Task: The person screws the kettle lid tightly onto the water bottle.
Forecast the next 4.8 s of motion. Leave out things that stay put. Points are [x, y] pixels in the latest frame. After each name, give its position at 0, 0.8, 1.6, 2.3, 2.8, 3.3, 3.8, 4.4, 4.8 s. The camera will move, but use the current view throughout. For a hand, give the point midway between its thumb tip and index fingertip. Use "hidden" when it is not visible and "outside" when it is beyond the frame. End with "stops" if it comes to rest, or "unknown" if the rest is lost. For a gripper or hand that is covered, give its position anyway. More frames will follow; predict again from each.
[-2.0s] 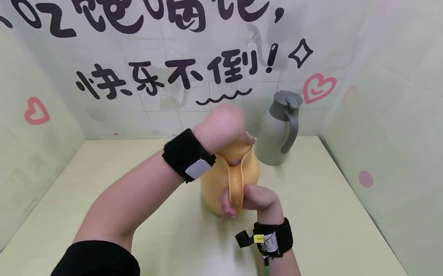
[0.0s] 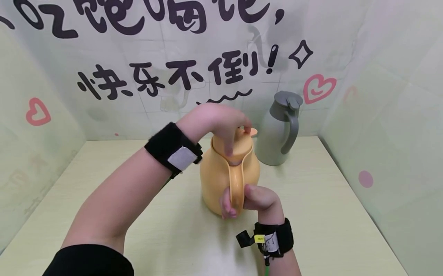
orange kettle lid: [233, 143] [234, 148] [233, 146] [232, 145] [232, 145] [233, 145] [233, 145] [231, 150] [233, 156]
left hand: [232, 145] [232, 148] [239, 141] [231, 146] [233, 147] [232, 147] [230, 148] [246, 148] [246, 152]

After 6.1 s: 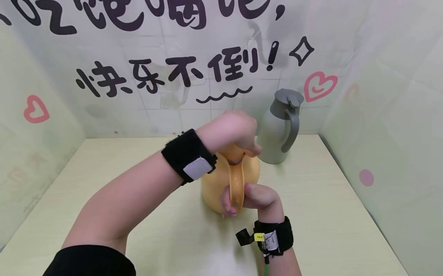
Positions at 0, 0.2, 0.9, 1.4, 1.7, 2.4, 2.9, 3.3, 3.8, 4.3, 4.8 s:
orange kettle lid: [233, 150] [232, 149] [230, 146] [229, 145] [229, 145] [230, 143] [231, 143] [231, 142] [231, 142] [235, 142] [232, 140]
left hand: [243, 147] [244, 146] [245, 146] [241, 147] [240, 148] [237, 150] [237, 149] [237, 149] [237, 150] [239, 148] [205, 148]

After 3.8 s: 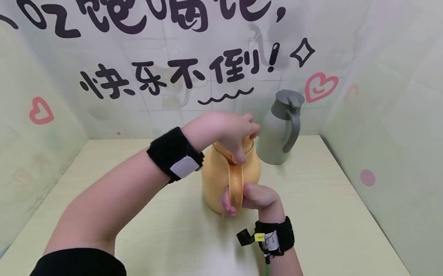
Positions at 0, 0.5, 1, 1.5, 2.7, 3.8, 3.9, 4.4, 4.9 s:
orange thermos kettle: [231, 174] [231, 175] [233, 173] [232, 173] [236, 168] [238, 132] stops
orange kettle lid: [233, 143] [236, 143] [234, 141] [234, 141] [238, 135] [238, 100] stops
left hand: [238, 150] [241, 149] [207, 149] [205, 173] [212, 169] [217, 132] stops
right hand: [232, 198] [233, 197] [235, 198] [236, 197] [240, 189] [238, 140] [237, 138] [239, 136] [237, 132]

